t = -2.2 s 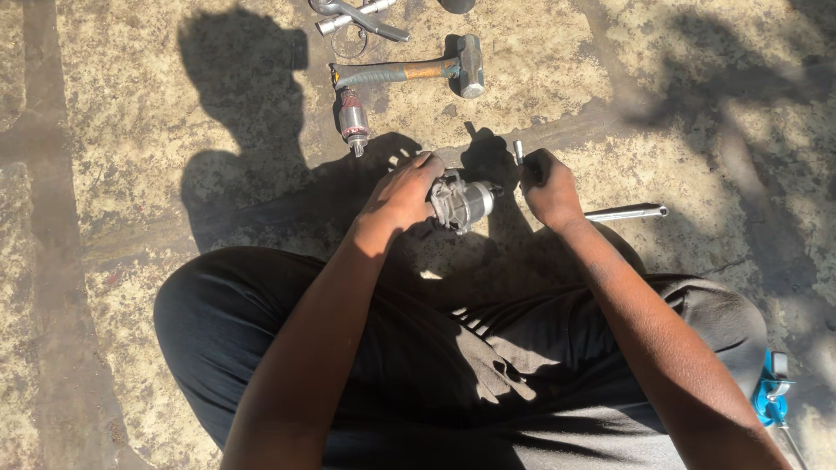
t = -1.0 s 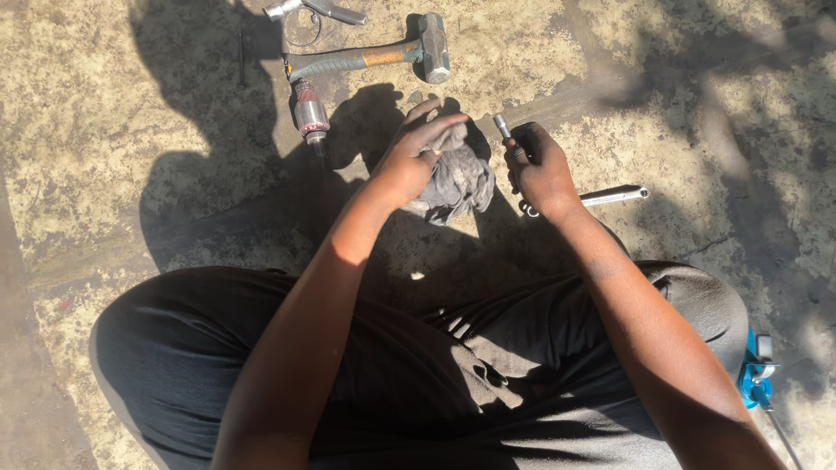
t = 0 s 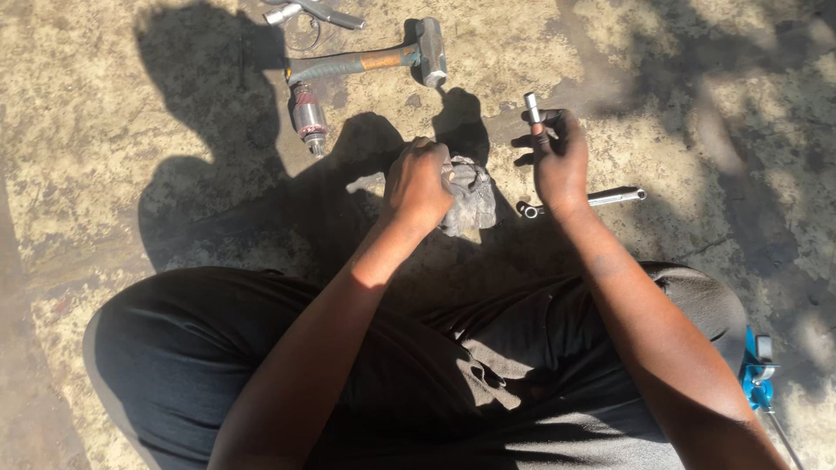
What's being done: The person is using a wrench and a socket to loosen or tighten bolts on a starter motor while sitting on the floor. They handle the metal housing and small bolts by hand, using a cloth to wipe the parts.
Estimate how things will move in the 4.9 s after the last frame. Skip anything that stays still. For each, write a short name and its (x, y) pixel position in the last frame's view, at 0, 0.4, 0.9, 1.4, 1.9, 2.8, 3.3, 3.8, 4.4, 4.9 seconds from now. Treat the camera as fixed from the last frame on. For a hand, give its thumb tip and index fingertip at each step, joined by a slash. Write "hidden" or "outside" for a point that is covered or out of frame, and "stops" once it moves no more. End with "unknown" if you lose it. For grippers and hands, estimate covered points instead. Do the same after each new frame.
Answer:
metal starter motor housing: (462, 183) (471, 203) (471, 197) (470, 198) (475, 185) (466, 180) stops
grey cloth rag: (464, 200) (430, 185) (436, 176) (464, 176) (470, 174) (458, 148) hidden hidden hidden hidden
chrome deep socket: (533, 110) (545, 109) (538, 117) (544, 108) (517, 125) (501, 136) (499, 144) (497, 150) (496, 156) (507, 151)
left hand: (439, 179)/(437, 165) (404, 163)/(406, 159) (454, 205)/(445, 177) (439, 212)/(465, 189) (463, 180)/(455, 158) (458, 148)/(455, 141) (460, 137)/(461, 147) (460, 144)/(459, 146) (460, 144)/(458, 140) (460, 151)/(461, 125)
right hand: (533, 124)/(537, 116) (544, 120)/(545, 119) (537, 128)/(539, 127) (545, 124)/(546, 123) (530, 138)/(535, 134) (490, 130)/(508, 140) (499, 139)/(504, 130) (509, 151)/(503, 127) (505, 143)/(499, 108) (504, 147)/(513, 139)

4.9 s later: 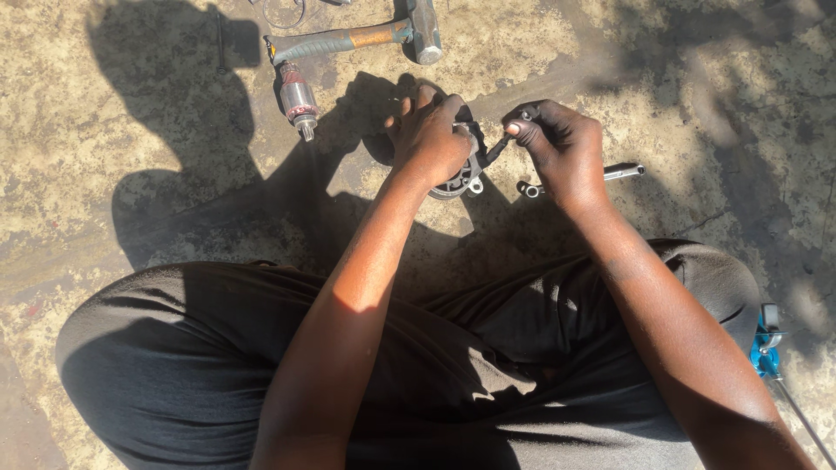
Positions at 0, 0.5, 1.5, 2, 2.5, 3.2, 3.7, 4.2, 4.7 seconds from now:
grey cloth rag: hidden (465, 136) (458, 146) (460, 156) (453, 167) (469, 146) (452, 182) (458, 164) (466, 170)
left hand: (458, 135)/(458, 108) (486, 150)/(465, 123) (421, 180)/(448, 136) (434, 176)/(446, 153) (438, 190)/(447, 138) (459, 185)/(448, 162) (452, 200)/(457, 131) (432, 190)/(449, 143) (472, 202)/(463, 127)
right hand: (507, 128)/(515, 120) (509, 110)/(527, 111) (503, 111)/(521, 115) (500, 114)/(522, 122) (500, 122)/(491, 106) (518, 107)/(521, 100) (500, 120)/(512, 115) (499, 121)/(512, 121) (506, 127)/(505, 108)

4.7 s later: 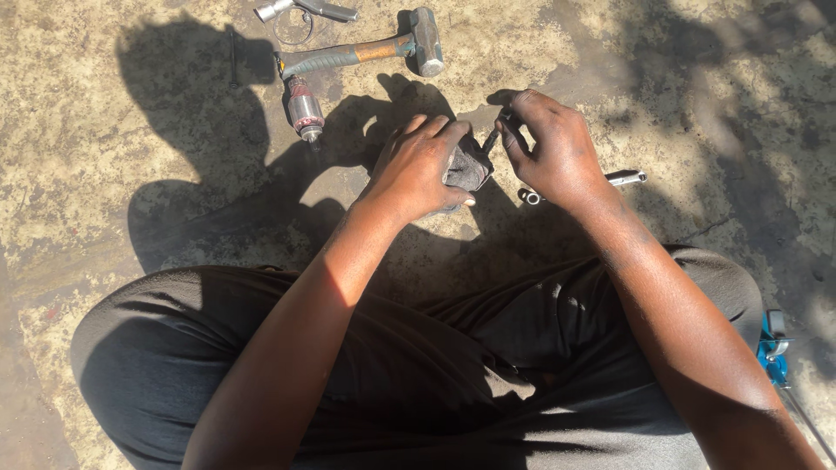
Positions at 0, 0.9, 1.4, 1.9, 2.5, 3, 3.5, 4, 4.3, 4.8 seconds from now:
left hand: (470, 203)/(460, 130) (464, 220)/(455, 141) stops
right hand: (501, 129)/(499, 110) (492, 132)/(494, 108) (500, 125)/(503, 110) (485, 137)/(477, 110) (498, 115)/(491, 89) (497, 116)/(490, 96) (484, 120)/(484, 98) (509, 136)/(486, 106) (494, 125)/(492, 101) (493, 118)/(492, 101)

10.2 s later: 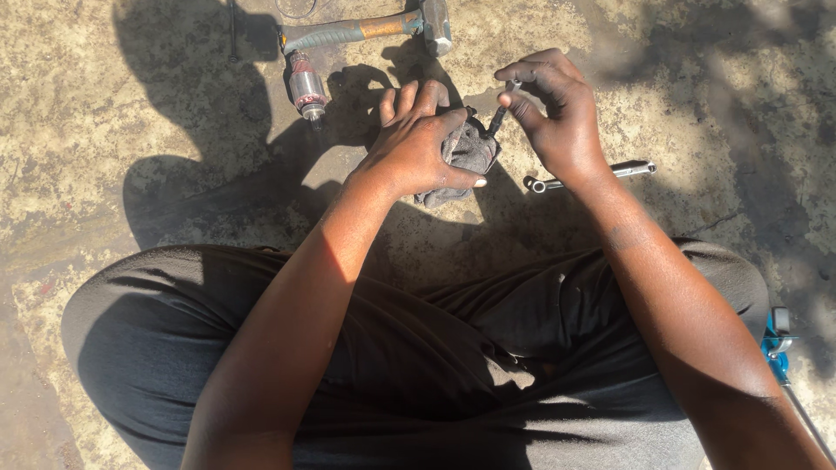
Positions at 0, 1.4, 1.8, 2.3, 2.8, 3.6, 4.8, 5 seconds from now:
grey cloth rag: (466, 157) (468, 153) (470, 155) (471, 152) (468, 157) (472, 160) (465, 163) (457, 175)
chrome deep socket: (506, 99) (501, 129) (513, 122) (521, 129) (520, 133) (540, 105) hidden hidden
left hand: (478, 196)/(464, 122) (474, 197)/(470, 112) (476, 195)/(470, 114) (473, 191)/(473, 113) (474, 195)/(473, 114) (476, 202)/(483, 119) (472, 180)/(475, 114) (458, 151)/(469, 121)
right hand: (502, 98)/(498, 76) (508, 141)/(492, 122) (496, 129)/(496, 108) (509, 131)/(506, 115) (501, 132)/(499, 118) (526, 111)/(524, 98) (520, 125)/(508, 117) (491, 146)/(488, 134)

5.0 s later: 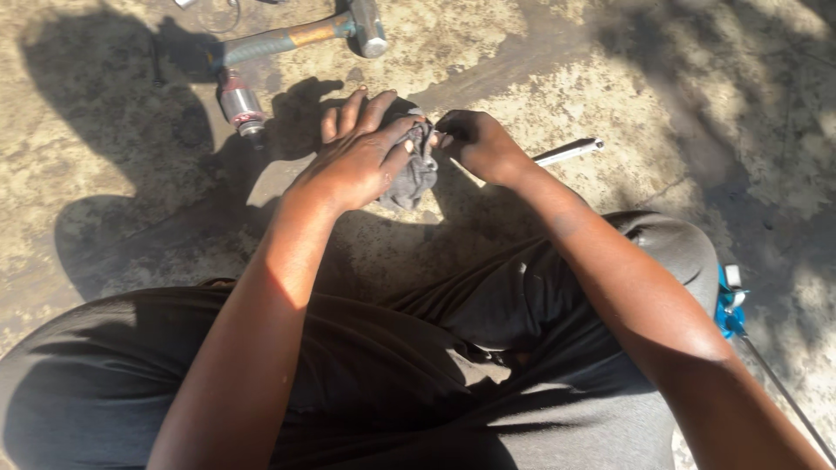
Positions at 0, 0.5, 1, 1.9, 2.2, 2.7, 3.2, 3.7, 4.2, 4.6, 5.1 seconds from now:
metal starter motor housing: (422, 141) (422, 123) (456, 174) (450, 171) (431, 144) (429, 159) (427, 153) (438, 159) (427, 147) (414, 151) (440, 154)
grey cloth rag: (409, 176) (339, 175) (321, 192) (389, 156) (389, 179) (388, 220) (390, 132) (418, 136) (409, 135) (403, 140) (429, 135)
left hand: (406, 153)/(414, 121) (332, 103)/(347, 111) (396, 150)/(373, 149) (473, 164)/(439, 134) (438, 177)/(393, 132) (434, 192)/(402, 129) (400, 133)/(398, 81) (429, 148)/(388, 94) (412, 150)/(403, 99) (408, 142)/(407, 124) (413, 139)/(420, 112)
right hand: (441, 144)/(437, 132) (444, 116)/(447, 127) (532, 89)/(520, 87) (530, 77)/(521, 83) (519, 83)/(510, 94) (459, 141)/(454, 141) (443, 139)/(450, 136) (446, 138)/(455, 131) (433, 159)/(436, 131) (430, 173)/(434, 157) (476, 126)/(479, 123)

